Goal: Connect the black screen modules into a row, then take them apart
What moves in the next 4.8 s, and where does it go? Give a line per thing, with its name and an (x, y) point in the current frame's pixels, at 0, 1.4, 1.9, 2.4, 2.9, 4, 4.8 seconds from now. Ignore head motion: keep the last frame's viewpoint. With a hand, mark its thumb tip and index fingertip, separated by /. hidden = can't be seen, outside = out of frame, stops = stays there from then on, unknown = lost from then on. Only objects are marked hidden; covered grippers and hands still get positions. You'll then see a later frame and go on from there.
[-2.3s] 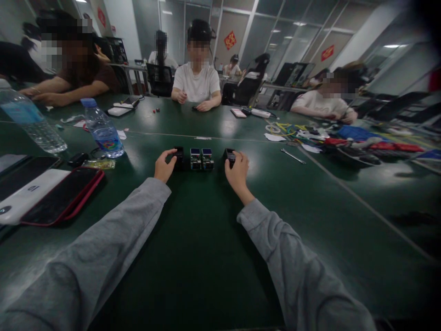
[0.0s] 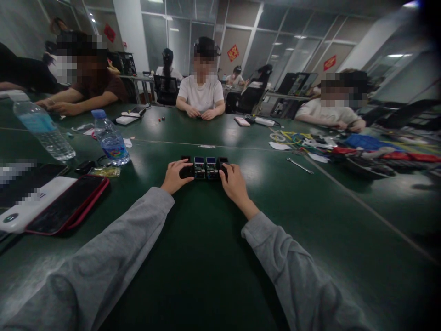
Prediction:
black plastic module case: (223, 167) (224, 165) (238, 169) hidden hidden (395, 266) (395, 266)
left hand: (192, 177)/(192, 165) (192, 177)/(192, 165) (192, 177)/(192, 165) (192, 177)/(191, 166) (193, 179)/(192, 166) (198, 179)/(201, 170) (185, 164)/(186, 161)
right hand: (222, 171)/(224, 164) (232, 168)/(231, 164) (238, 171)/(246, 164) unknown

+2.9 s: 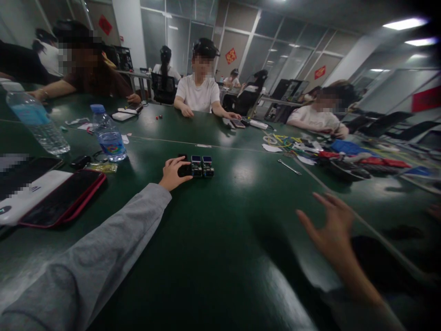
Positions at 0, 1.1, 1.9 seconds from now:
left hand: (191, 177)/(189, 164) (195, 177)/(198, 169) (183, 162)/(184, 160)

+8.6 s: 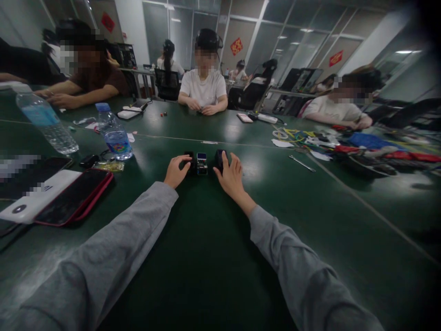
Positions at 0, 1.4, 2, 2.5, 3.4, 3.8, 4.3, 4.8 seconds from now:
circuit board with small screen: (202, 164) (203, 162) (202, 162) (203, 164) (206, 167) (242, 185) (289, 211) (406, 275)
right hand: (216, 167)/(223, 153) (202, 180)/(200, 162) (202, 180)/(200, 163) unknown

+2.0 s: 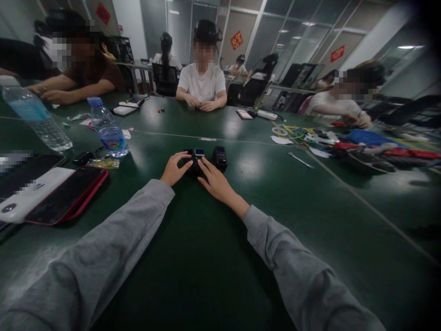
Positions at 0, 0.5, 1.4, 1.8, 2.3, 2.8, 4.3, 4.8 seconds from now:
circuit board with small screen: (199, 159) (201, 161) (204, 165) (240, 183) (288, 209) (409, 276) (409, 276) hidden
left hand: (191, 162)/(191, 158) (192, 163)/(192, 158) (190, 161)/(191, 157) (189, 160)/(190, 157) (183, 159)/(188, 156) (179, 163)/(186, 153) (185, 164)/(187, 154) (185, 163)/(188, 154)

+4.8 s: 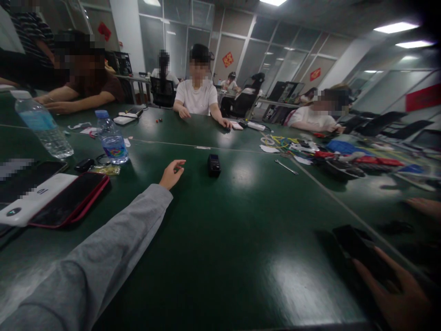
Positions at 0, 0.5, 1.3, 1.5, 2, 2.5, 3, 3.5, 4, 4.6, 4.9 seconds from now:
black plastic module case: hidden (332, 255) (190, 172) (189, 169) (189, 169) (191, 169) (192, 170) (192, 169) (192, 168) stops
black plastic module case: (214, 165) (214, 165) (214, 165) (213, 162) (214, 166) (210, 166) (202, 169) stops
left hand: (183, 169)/(185, 162) (184, 170)/(186, 163) (189, 168)/(190, 163) (195, 175)/(193, 164) (197, 180)/(194, 165) (198, 182)/(194, 162) (197, 184)/(194, 162) (198, 182)/(195, 162) (198, 181)/(196, 161) (198, 179)/(194, 175) (198, 179)/(194, 175)

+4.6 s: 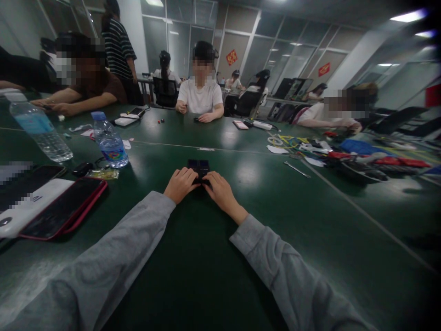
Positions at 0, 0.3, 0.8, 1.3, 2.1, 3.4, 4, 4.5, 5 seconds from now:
black plastic module case: (193, 168) (194, 169) (192, 168) (180, 155) (181, 168) (178, 163) (178, 163) (178, 169) (176, 169)
black plastic module case: (203, 169) (205, 170) (219, 169) (227, 160) (208, 170) stops
left hand: (200, 184)/(196, 179) (200, 184)/(196, 180) (200, 182)/(194, 177) (186, 173)/(183, 170) (184, 178)/(181, 174) (191, 182)/(191, 170) (189, 181)/(193, 172) (181, 169)/(183, 163) (177, 168)/(178, 161)
right hand: (206, 184)/(202, 179) (206, 183)/(205, 179) (218, 178)/(219, 177) (221, 174)/(223, 173) (204, 179)/(205, 176) (222, 172)/(224, 161) (219, 176)/(218, 166) (219, 174)/(219, 161) (210, 181)/(207, 169)

